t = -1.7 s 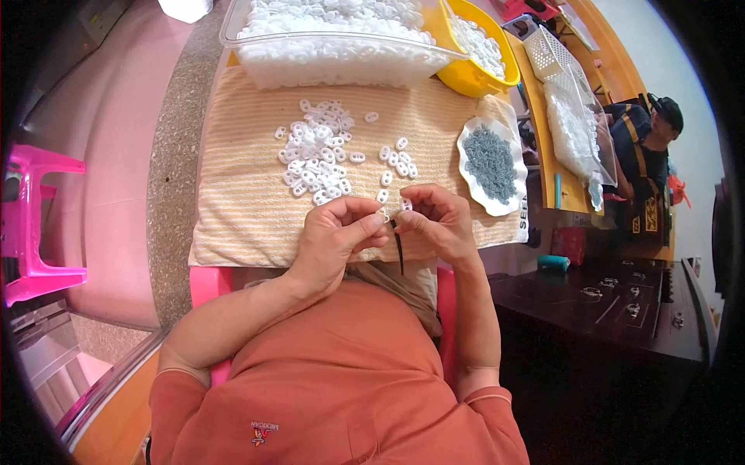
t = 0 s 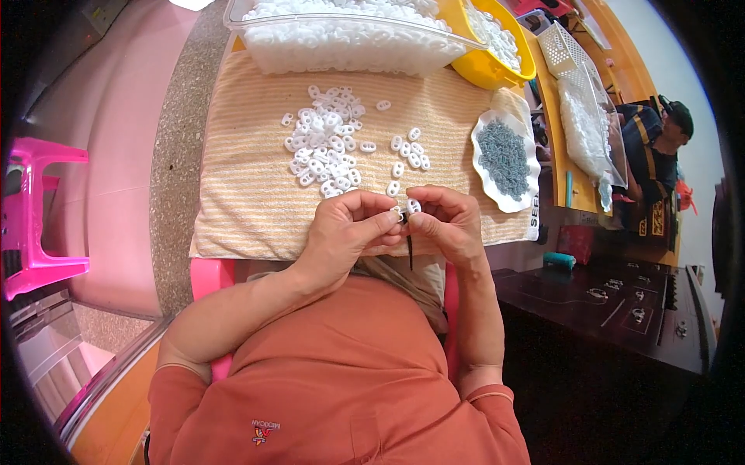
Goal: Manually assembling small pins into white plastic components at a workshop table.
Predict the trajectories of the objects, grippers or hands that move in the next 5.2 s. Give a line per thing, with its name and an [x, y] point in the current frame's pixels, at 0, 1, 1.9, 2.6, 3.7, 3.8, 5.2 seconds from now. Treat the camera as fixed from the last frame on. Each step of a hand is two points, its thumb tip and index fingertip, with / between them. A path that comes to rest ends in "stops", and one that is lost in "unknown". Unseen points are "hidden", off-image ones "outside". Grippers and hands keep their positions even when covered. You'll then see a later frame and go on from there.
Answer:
white oval plastic housing: [414, 207] [406, 212] [405, 213] [409, 216] [415, 223] [414, 223] [433, 197]
small white plastic insert: [397, 213] [396, 214] [397, 215] [402, 216] [409, 223] [408, 223] [429, 196]
left hand: [391, 214]/[395, 206] [392, 216]/[396, 210] [393, 216]/[396, 209] [397, 218]/[398, 214] [399, 224]/[395, 223] [400, 225]/[395, 225] [394, 206]/[397, 212]
right hand: [415, 217]/[409, 190] [405, 220]/[401, 202] [405, 222]/[404, 205] [410, 225]/[407, 207] [413, 235]/[413, 213] [413, 238]/[411, 213] [424, 207]/[435, 186]

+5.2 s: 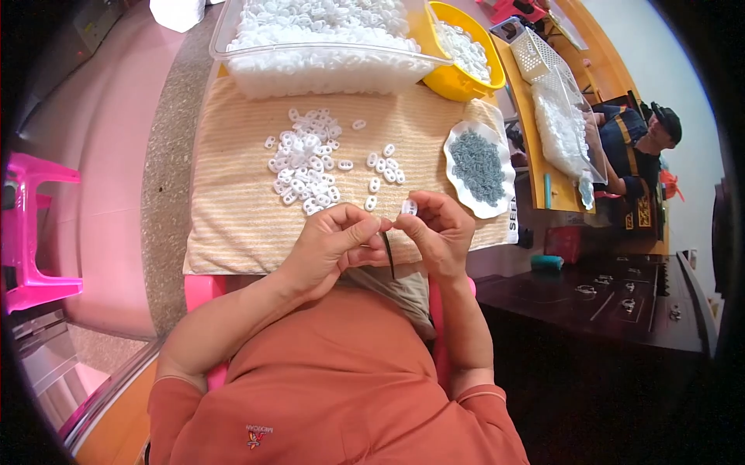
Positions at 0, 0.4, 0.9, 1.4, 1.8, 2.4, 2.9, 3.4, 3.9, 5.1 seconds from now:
black tweezers: [389, 252] [393, 256] [382, 251] [376, 242] [406, 219] hidden hidden hidden [436, 202] [436, 202]
white oval plastic housing: [409, 208] [496, 160] hidden hidden hidden hidden hidden hidden hidden hidden
small white plastic insert: [405, 208] [494, 160] hidden hidden hidden hidden hidden hidden hidden hidden
small white plastic insert: hidden hidden hidden hidden hidden hidden hidden [367, 206] [364, 216] [375, 231]
left hand: [371, 218]/[374, 225] [373, 225]/[374, 228] [369, 220]/[370, 222] [362, 211]/[364, 214] [362, 212]/[362, 214] [369, 221]/[366, 223] [373, 222]/[368, 226] [362, 209]/[363, 211] [364, 219]/[365, 213] [377, 237]/[375, 227]
right hand: [401, 218]/[410, 198] [486, 163]/[500, 146] [462, 123]/[466, 111] [387, 248]/[385, 230] [412, 225]/[412, 212] [370, 163]/[371, 157] [341, 151]/[341, 142] [371, 198]/[370, 191] [377, 221]/[368, 214] [460, 192]/[471, 177]

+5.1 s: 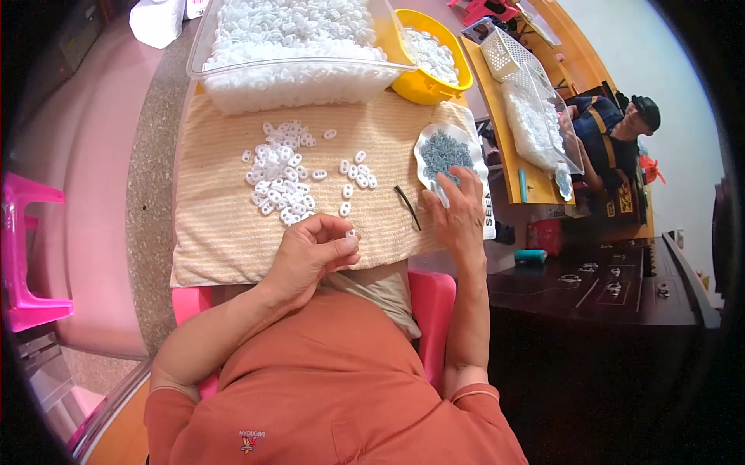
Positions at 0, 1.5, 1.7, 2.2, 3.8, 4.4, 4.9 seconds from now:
tiny gray metal spring pin: hidden hidden hidden [380, 215] [361, 236] [361, 231] [362, 227]
right hand: [433, 192]/[443, 177] [427, 189]/[434, 185] [432, 189]/[439, 185] [392, 223]/[389, 219] [369, 228]/[365, 227] [387, 210]/[380, 210] [371, 225]/[364, 225]

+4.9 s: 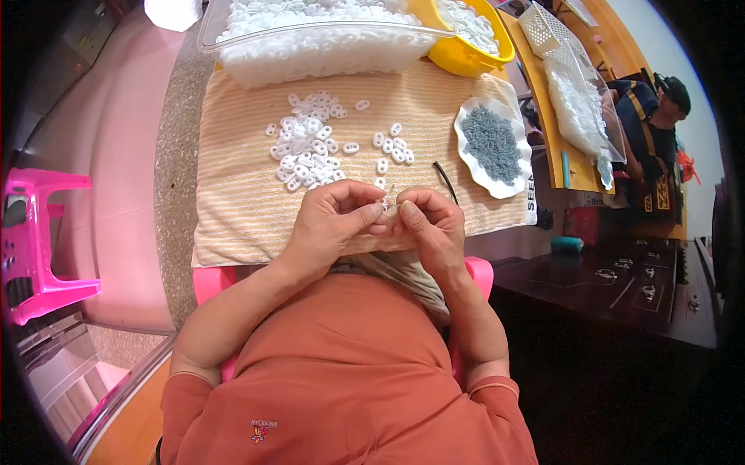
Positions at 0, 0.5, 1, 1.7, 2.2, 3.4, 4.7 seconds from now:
white oval plastic housing: [352, 148] [352, 148] [352, 148] [352, 148] [352, 148] [352, 148] [373, 153]
tiny gray metal spring pin: [396, 206] [391, 208] [391, 209] [391, 211] [391, 209] [391, 207] [384, 196]
right hand: [406, 205]/[398, 204] [400, 208]/[392, 208] [401, 207]/[392, 207] [399, 212]/[390, 214] [398, 212]/[392, 210] [406, 203]/[401, 196] [378, 166]/[372, 148]

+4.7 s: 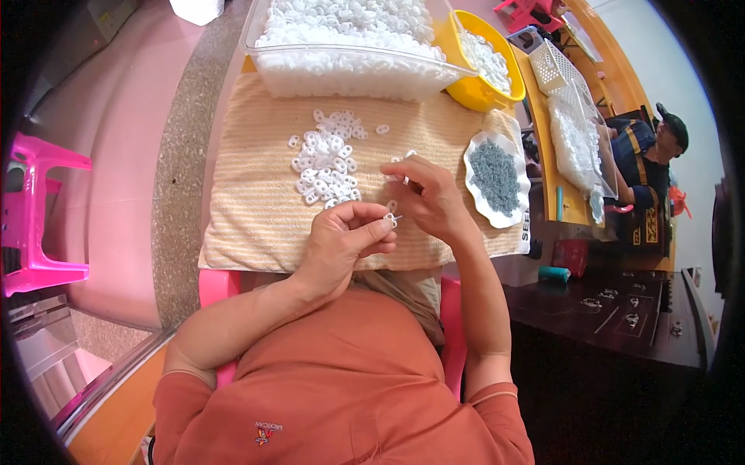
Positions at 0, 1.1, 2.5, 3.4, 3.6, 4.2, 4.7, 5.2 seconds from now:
small white plastic insert: [390, 220] [394, 224] [394, 227] [397, 229] [398, 229] [399, 235] stops
white oval plastic housing: [391, 177] [407, 220] [403, 226] [405, 227] stops
left hand: [384, 222]/[387, 215] [387, 225]/[390, 219] [391, 229]/[394, 223] [394, 232]/[395, 227] [394, 232]/[396, 227] [395, 238]/[396, 234] stops
right hand: [392, 189]/[388, 171] [408, 229]/[402, 207] [404, 237]/[399, 214] [408, 239]/[399, 217] [408, 241]/[400, 219] [411, 242]/[400, 221] stops

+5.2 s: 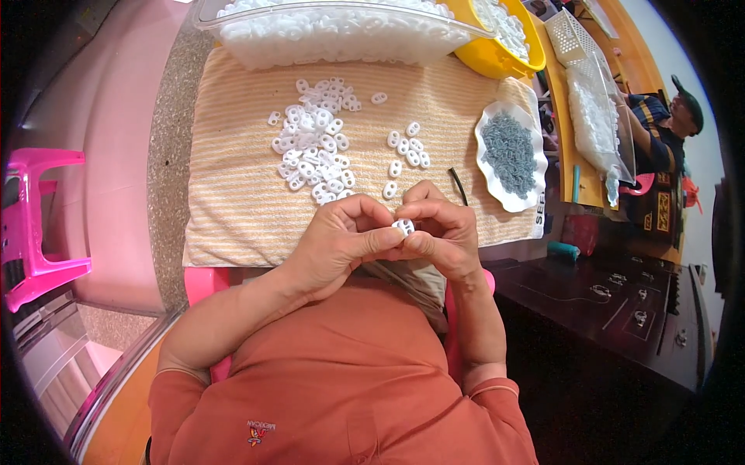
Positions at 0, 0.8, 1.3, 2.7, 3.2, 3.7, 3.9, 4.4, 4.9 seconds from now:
small white plastic insert: hidden hidden hidden hidden hidden hidden hidden [375, 173] [387, 203]
left hand: [394, 230]/[392, 223] [396, 242]/[385, 236] [395, 238]/[386, 233] [389, 218]/[386, 220] [392, 219]/[386, 222] [392, 219]/[387, 222] [391, 219]/[385, 220] [364, 187]/[369, 182] [378, 210]/[381, 204]
right hand: [408, 240]/[399, 214] [402, 255]/[397, 227] unknown

